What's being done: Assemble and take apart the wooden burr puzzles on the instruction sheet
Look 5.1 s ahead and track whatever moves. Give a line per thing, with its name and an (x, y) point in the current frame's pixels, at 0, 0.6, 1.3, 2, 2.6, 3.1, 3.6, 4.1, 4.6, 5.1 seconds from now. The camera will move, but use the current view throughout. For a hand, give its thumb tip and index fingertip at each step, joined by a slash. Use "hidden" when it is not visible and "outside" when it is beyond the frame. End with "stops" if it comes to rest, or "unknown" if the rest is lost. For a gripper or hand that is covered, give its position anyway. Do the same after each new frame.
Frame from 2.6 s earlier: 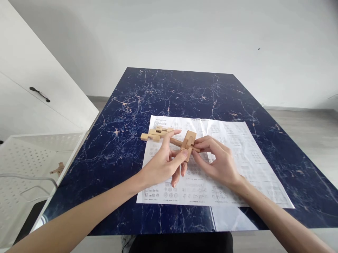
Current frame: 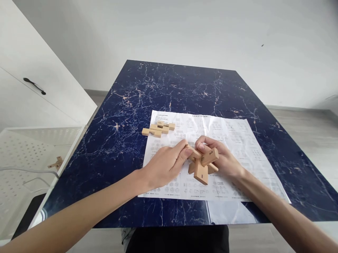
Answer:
darker wooden cross burr puzzle: (202, 163) (210, 161) (199, 155) (191, 147) (235, 116) (243, 120) stops
light notched wooden piece marked 1: (152, 133) (152, 133) (152, 133) (152, 133) (152, 133) (152, 133) (157, 130) (161, 127) (160, 133) (166, 144)
light notched wooden piece marked 2: (160, 129) (160, 129) (160, 129) (160, 129) (160, 129) (160, 129) (160, 129) (167, 125) (165, 128) (174, 139)
light notched wooden piece marked 3: (166, 125) (166, 125) (166, 125) (166, 125) (166, 125) (166, 125) (166, 125) (169, 123) (170, 123) (180, 131)
left hand: (193, 148)/(184, 161) (199, 149)/(194, 166) (217, 184)/(195, 136) (197, 152)/(190, 133) (192, 150)/(190, 141) (193, 154)/(193, 152) (172, 134)/(171, 123) (170, 132)/(165, 122) (170, 133)/(167, 124) (181, 151)/(179, 129)
right hand: (197, 144)/(199, 152) (201, 136)/(204, 151) (199, 134)/(198, 149) (199, 136)/(196, 144) (248, 112)/(250, 117) (257, 113)/(264, 119) (207, 130)/(212, 133) (224, 120)/(228, 121) (214, 124)/(216, 126) (213, 124)/(213, 127)

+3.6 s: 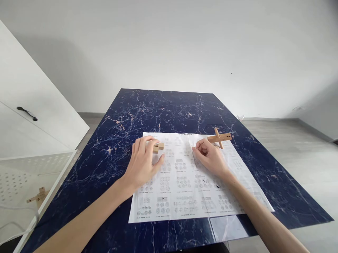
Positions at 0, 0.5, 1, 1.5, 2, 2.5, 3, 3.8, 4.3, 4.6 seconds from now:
light notched wooden piece marked 1: (149, 152) (153, 149) (152, 155) (158, 165) (153, 159) (151, 149) (141, 153) (155, 146) (162, 146) (167, 149)
light notched wooden piece marked 2: (155, 150) (158, 147) (156, 150) (164, 160) (162, 158) (164, 154) (164, 154) (164, 154) hidden hidden
light notched wooden piece marked 3: (159, 146) (160, 145) (161, 144) (170, 152) (169, 152) (173, 147) (174, 145) (177, 143) (168, 149) (166, 152)
left hand: (163, 155)/(161, 145) (161, 153)/(156, 144) (161, 154)/(158, 146) (172, 170)/(169, 149) (167, 170)/(154, 148) (160, 156)/(155, 141) (143, 132)/(146, 157) (157, 139)/(166, 144) (167, 153)/(168, 158) (169, 155)/(169, 163)
right hand: (193, 148)/(198, 151) (207, 139)/(211, 139) (199, 143)/(202, 144) (198, 143)/(200, 145) (178, 156)/(173, 148) (178, 150)/(177, 149) (179, 149)/(178, 148) (180, 145)/(180, 144) (177, 150)/(175, 147) (173, 154)/(174, 150)

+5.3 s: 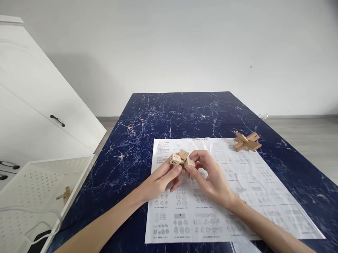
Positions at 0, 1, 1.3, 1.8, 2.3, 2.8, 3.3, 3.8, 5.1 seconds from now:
light notched wooden piece marked 1: (182, 157) (182, 176) (184, 178) (181, 171) (180, 170) (181, 169) (183, 164) (166, 149) (186, 172)
light notched wooden piece marked 3: (182, 162) (181, 168) (182, 171) (179, 170) (179, 170) (179, 167) (181, 160) (164, 146) (182, 166)
left hand: (183, 166)/(190, 170) (184, 165)/(184, 172) (185, 168)/(184, 176) (193, 181)/(188, 162) (192, 178)/(187, 165) (192, 179)/(185, 162) (191, 176)/(181, 154) (175, 157)/(166, 142) (194, 186)/(187, 162)
right hand: (188, 165)/(189, 160) (190, 164)/(187, 163) (189, 163)/(186, 164) (188, 163)/(188, 168) (188, 163)/(188, 169) (189, 161)/(189, 168) (194, 155)/(191, 160) (180, 174)/(181, 164) (189, 161)/(190, 171)

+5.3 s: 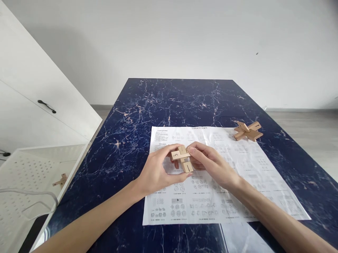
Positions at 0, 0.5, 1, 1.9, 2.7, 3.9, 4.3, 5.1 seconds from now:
light notched wooden piece marked 1: (185, 160) (185, 158) (186, 159) (186, 160) (173, 143) (180, 149) (180, 148) (177, 146)
light notched wooden piece marked 2: (175, 155) (175, 155) (175, 155) (175, 155) (175, 155) (193, 155) (201, 150) (188, 146)
light notched wooden piece marked 3: (181, 155) (181, 154) (181, 155) (181, 154) (171, 139) (178, 143) (177, 143) (173, 140)
left hand: (191, 174)/(185, 149) (190, 174)/(186, 146) (190, 174)/(185, 146) (190, 174)/(185, 146) (181, 152)/(175, 136) (186, 160)/(178, 137) (186, 161)/(177, 137) (184, 156)/(173, 133)
right hand: (188, 148)/(189, 160) (189, 147)/(187, 158) (189, 148)/(187, 158) (189, 148)/(186, 158) (191, 145)/(191, 150) (195, 139)/(194, 150) (197, 138)/(191, 141) (190, 148)/(184, 142)

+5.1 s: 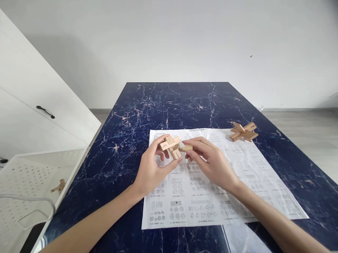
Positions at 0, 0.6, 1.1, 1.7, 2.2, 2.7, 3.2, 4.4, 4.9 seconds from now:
light notched wooden piece marked 1: (174, 149) (180, 158) (181, 158) (184, 165) (194, 138) (230, 129) stops
light notched wooden piece marked 2: (185, 148) (184, 153) (182, 153) (185, 164) (195, 139) (232, 128) stops
light notched wooden piece marked 3: (171, 143) (175, 152) (177, 152) (180, 163) (193, 136) (231, 128) stops
left hand: (182, 158)/(171, 136) (186, 168)/(180, 143) (189, 171)/(182, 143) (189, 179)/(186, 148) (183, 162)/(177, 137) (178, 155)/(176, 141) (181, 157)/(182, 156) (181, 159)/(184, 163) (182, 160)/(184, 162)
right hand: (187, 150)/(181, 145) (188, 157)/(181, 148) (191, 153)/(187, 144) (189, 156)/(200, 169) (199, 135)/(201, 152) (222, 124)/(221, 128) (184, 151)/(186, 159) (182, 155)/(184, 163) (182, 154)/(184, 163)

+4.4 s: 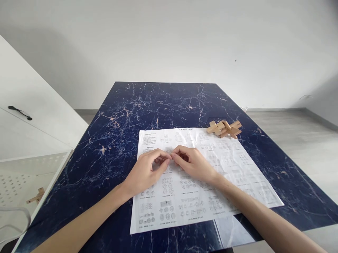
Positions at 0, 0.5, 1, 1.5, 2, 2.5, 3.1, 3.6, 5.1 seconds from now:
darker wooden cross burr puzzle: (231, 129) (231, 129) (231, 129) (231, 129) (231, 129) (231, 129) (231, 129) hidden (180, 139)
left hand: (171, 160)/(173, 163) (171, 160)/(173, 163) (171, 159)/(173, 160) (171, 159)/(172, 157) (171, 158)/(173, 156) (172, 158)/(172, 157) (172, 159)/(173, 159) (172, 159)/(172, 159) (168, 156)/(163, 143)

